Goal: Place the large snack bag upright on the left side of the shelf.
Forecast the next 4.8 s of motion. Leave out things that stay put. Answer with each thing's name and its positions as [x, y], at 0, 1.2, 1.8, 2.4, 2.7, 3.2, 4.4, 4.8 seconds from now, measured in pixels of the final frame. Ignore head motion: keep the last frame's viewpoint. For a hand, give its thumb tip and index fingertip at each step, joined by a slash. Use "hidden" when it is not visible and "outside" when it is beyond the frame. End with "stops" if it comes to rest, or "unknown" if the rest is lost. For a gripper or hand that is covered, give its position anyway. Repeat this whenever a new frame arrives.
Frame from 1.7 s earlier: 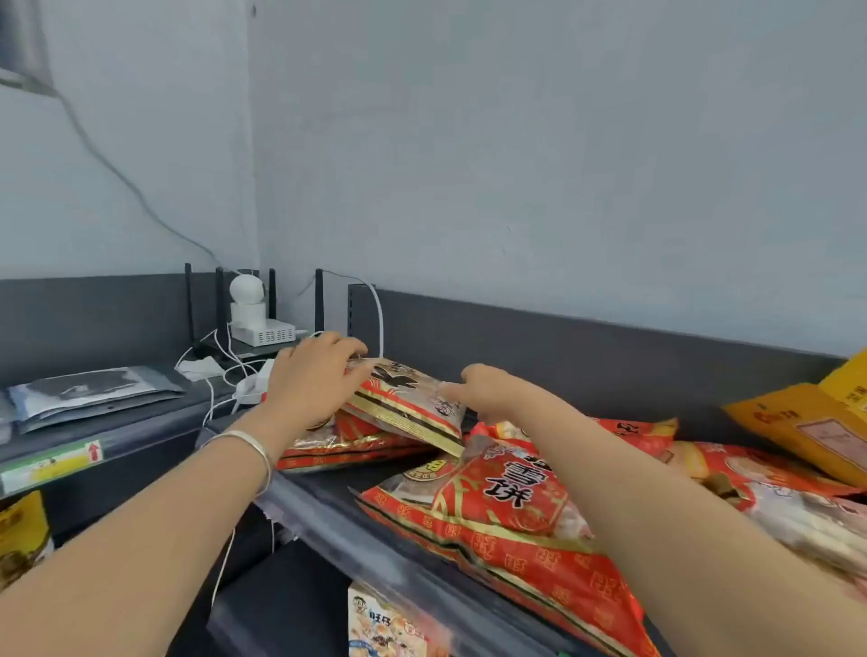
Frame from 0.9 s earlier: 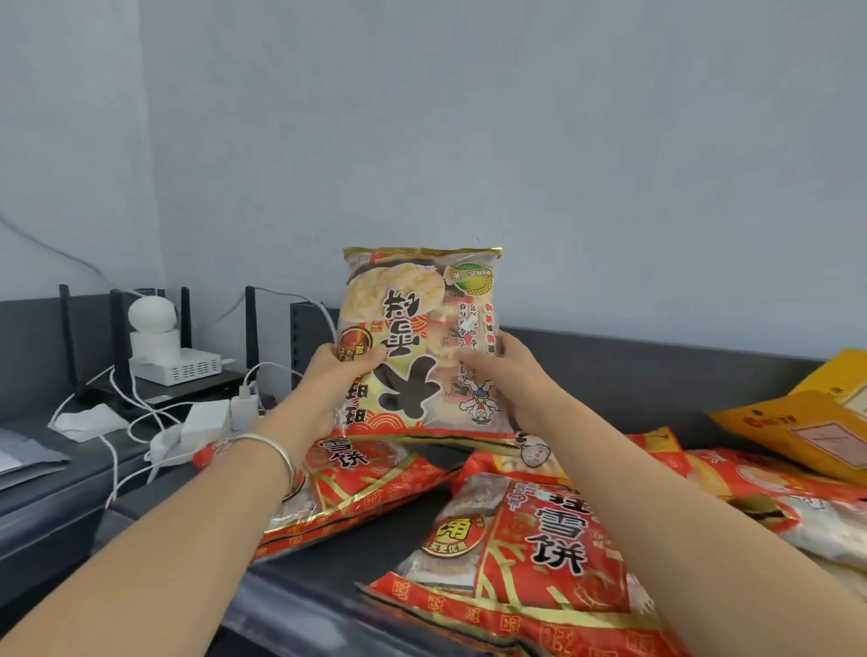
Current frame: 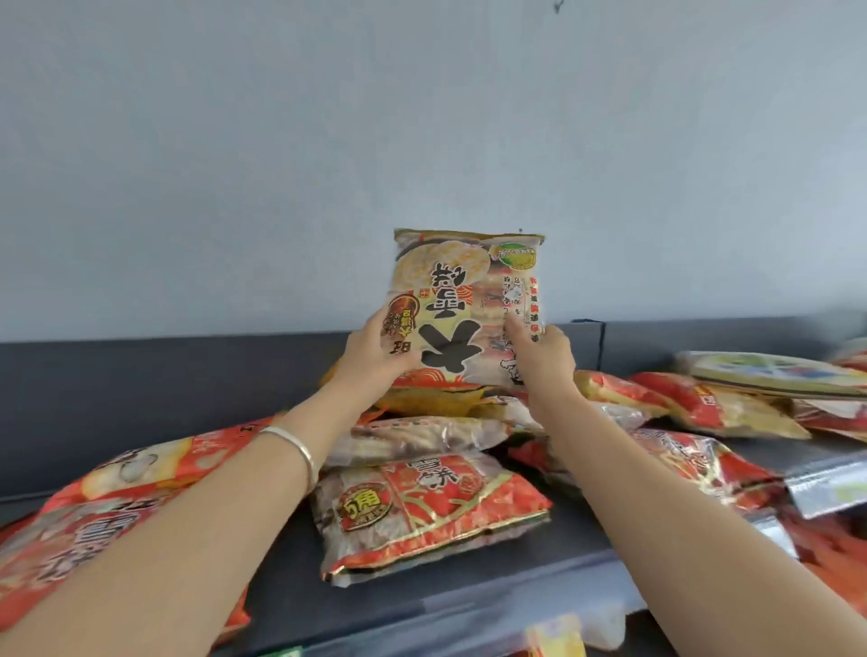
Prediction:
beige rice cracker bag: [463, 312] [534, 418] [554, 405] stops
left hand: [425, 349]/[396, 302] [561, 409]/[550, 402] [314, 443]/[312, 428] [75, 454]/[87, 433] outside outside outside outside
right hand: [513, 308]/[524, 333] [609, 396]/[599, 390] [352, 435]/[336, 429] [132, 453]/[126, 440] outside outside outside/[49, 407] [52, 387]/[115, 402]

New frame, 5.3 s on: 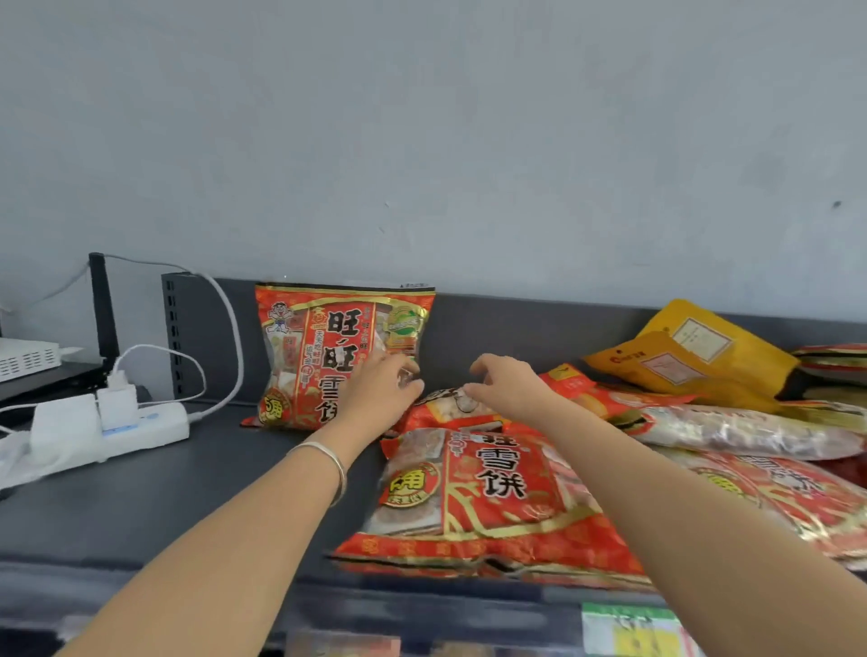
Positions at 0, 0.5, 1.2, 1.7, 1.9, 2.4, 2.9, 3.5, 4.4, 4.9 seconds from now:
large red rice cracker bag: [488, 494] [485, 490] [351, 430] [334, 399] [324, 388] [318, 384] [351, 389] stops
large red rice cracker bag: [772, 494] [772, 494] [772, 494] [772, 494] [772, 494] [772, 494] [772, 494] [772, 494] [760, 512] [813, 556]
left hand: [420, 377]/[418, 367] [460, 438]/[415, 444] [285, 357]/[257, 352] [315, 412]/[263, 347] [325, 445]/[292, 356] [345, 402]/[321, 344] [558, 413]/[558, 385] [752, 466]/[737, 440] [737, 443]/[723, 427] [760, 466]/[728, 481]
right hand: [463, 383]/[471, 367] [535, 450]/[553, 458] [386, 413]/[425, 361] [376, 428]/[389, 345] [377, 418]/[376, 341] [390, 413]/[389, 358] [585, 415]/[575, 402] [779, 459]/[762, 455] [789, 553]/[739, 457] outside/[835, 501]

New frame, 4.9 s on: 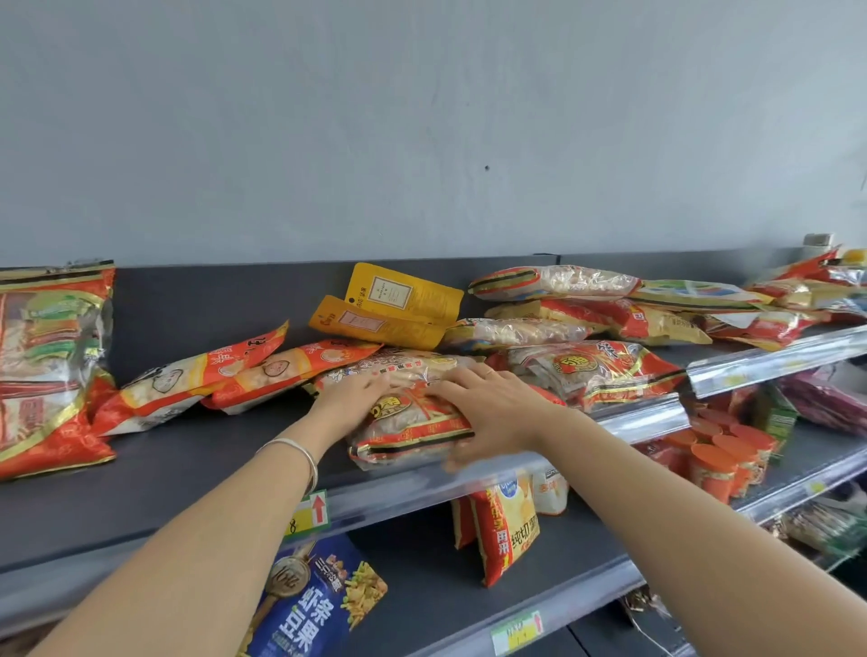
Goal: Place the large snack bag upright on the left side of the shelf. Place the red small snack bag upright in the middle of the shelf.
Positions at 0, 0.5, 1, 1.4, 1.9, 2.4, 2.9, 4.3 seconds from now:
large red rice cracker bag: [420, 423] [437, 420] [447, 449] [390, 419] [185, 394] outside outside outside
left hand: [390, 369]/[389, 387] [375, 391]/[367, 404] [399, 410]/[379, 413] [313, 363]/[298, 362] [55, 330]/outside outside outside [257, 324]/[251, 336]
right hand: [441, 459]/[424, 381] [459, 366]/[481, 376] [496, 389]/[519, 396] [440, 344]/[451, 356] [221, 340]/[259, 315] outside/[49, 350] outside/[53, 340] [364, 357]/[347, 352]

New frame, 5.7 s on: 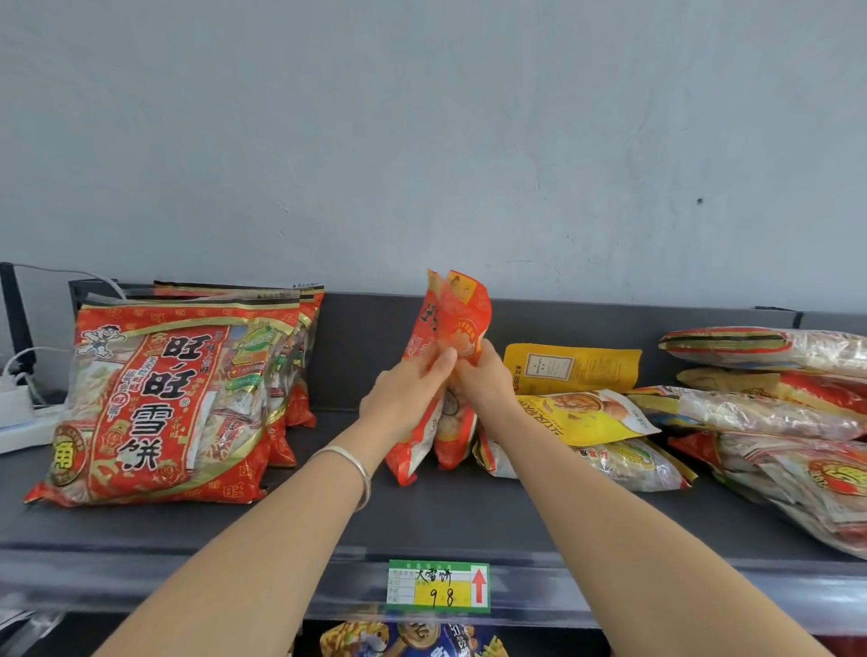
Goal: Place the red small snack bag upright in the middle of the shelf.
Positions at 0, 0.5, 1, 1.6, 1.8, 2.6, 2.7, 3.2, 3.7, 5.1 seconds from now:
small red snack pouch: [423, 379] [429, 390] [417, 401] [386, 377] [361, 378] [792, 272] outside outside outside outside
small red snack pouch: [463, 355] [482, 359] [479, 347] [468, 361] [463, 366] outside outside outside outside outside
left hand: [450, 345]/[440, 353] [451, 405]/[399, 360] [413, 379]/[402, 403] [394, 376]/[364, 375] [376, 378]/[334, 375] [752, 283]/[677, 272] outside/[777, 273] outside outside outside
right hand: [454, 352]/[457, 345] [446, 404]/[456, 374] [466, 386]/[467, 366] [478, 339]/[467, 358] [438, 383]/[450, 386] outside outside outside outside outside

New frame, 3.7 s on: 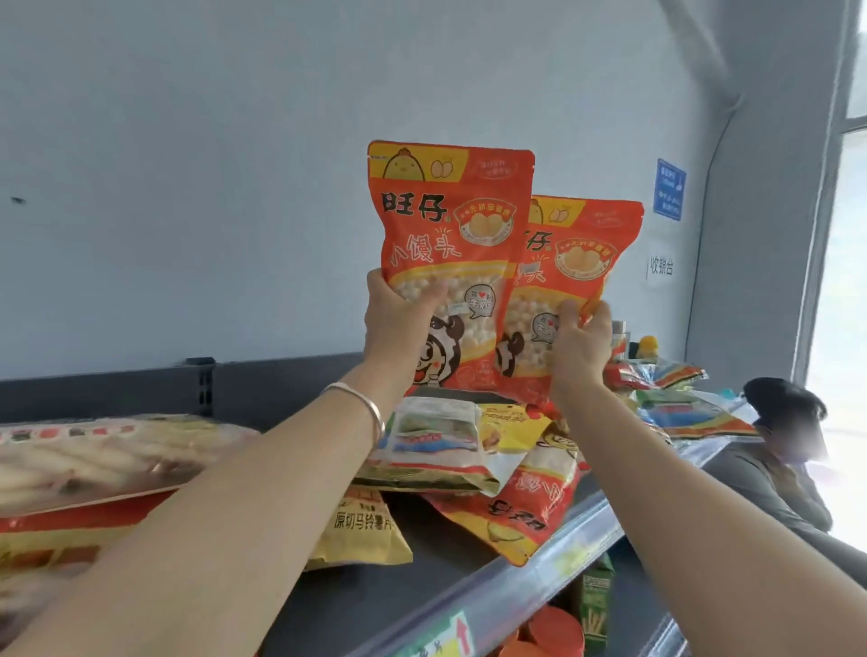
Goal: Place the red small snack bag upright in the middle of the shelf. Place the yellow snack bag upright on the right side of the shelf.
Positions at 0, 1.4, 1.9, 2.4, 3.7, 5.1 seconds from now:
small red snack pouch: [447, 264] [465, 311] [475, 348] [486, 364] [508, 361] [508, 361]
small red snack pouch: [562, 295] [494, 362] [471, 328] stops
beige rice cracker bag: [115, 458] [115, 458] [115, 458] [115, 458] [115, 458] outside
white, green and blue snack bag: [427, 440] [427, 440] [427, 440] [427, 440] [431, 450] [403, 444]
left hand: [445, 276]/[407, 267] [488, 317]/[465, 309] [491, 349]/[457, 323] [492, 379]/[477, 349] [447, 412]/[412, 423] outside
right hand: [574, 301]/[569, 308] [512, 362]/[517, 362] [513, 356]/[517, 359] [506, 372]/[526, 378] [432, 399]/[400, 409] [158, 423]/[117, 399]

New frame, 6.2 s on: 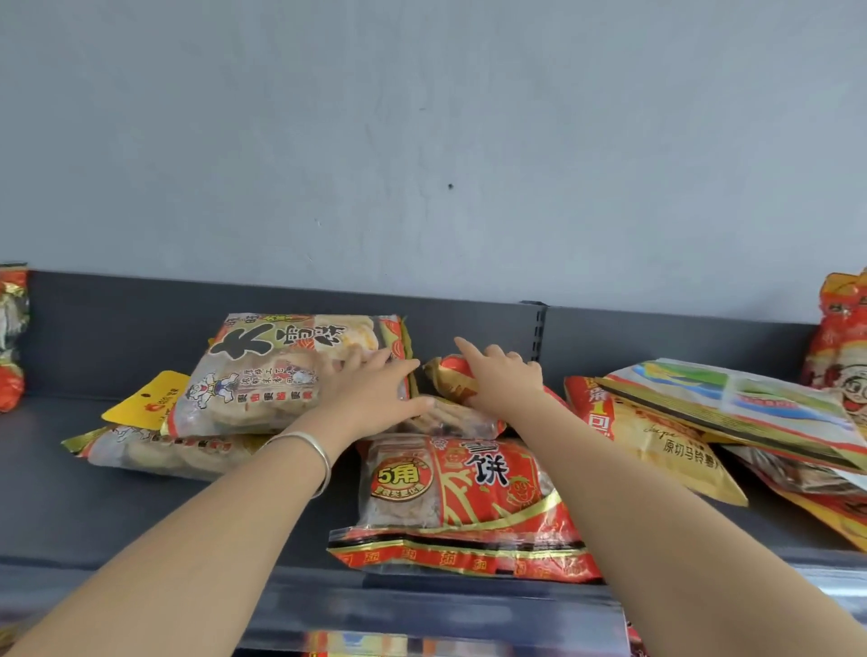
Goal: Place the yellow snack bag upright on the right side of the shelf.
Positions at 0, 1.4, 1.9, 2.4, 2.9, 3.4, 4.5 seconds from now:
beige rice cracker bag: [284, 373] [379, 377] stops
yellow and red potato chip bag: [454, 377] [520, 375] [546, 338] [539, 366] [543, 360] stops
yellow and red potato chip bag: [657, 440] [657, 440] [657, 440] [657, 440] [657, 440] [688, 445] [593, 378]
white, green and blue snack bag: [738, 406] [776, 408] [826, 405] [818, 408] [850, 406] outside outside
left hand: [434, 394]/[420, 352] [542, 369]/[493, 328] [562, 329]/[513, 297] [556, 353]/[506, 321] [591, 349]/[585, 335] [692, 398]/[615, 384] [564, 305]/[549, 340]
right hand: [473, 394]/[460, 340] [582, 400]/[577, 394] [612, 377]/[608, 362] [604, 402]/[596, 375] [634, 360]/[648, 375] [700, 375]/[690, 392] [600, 322]/[603, 338]

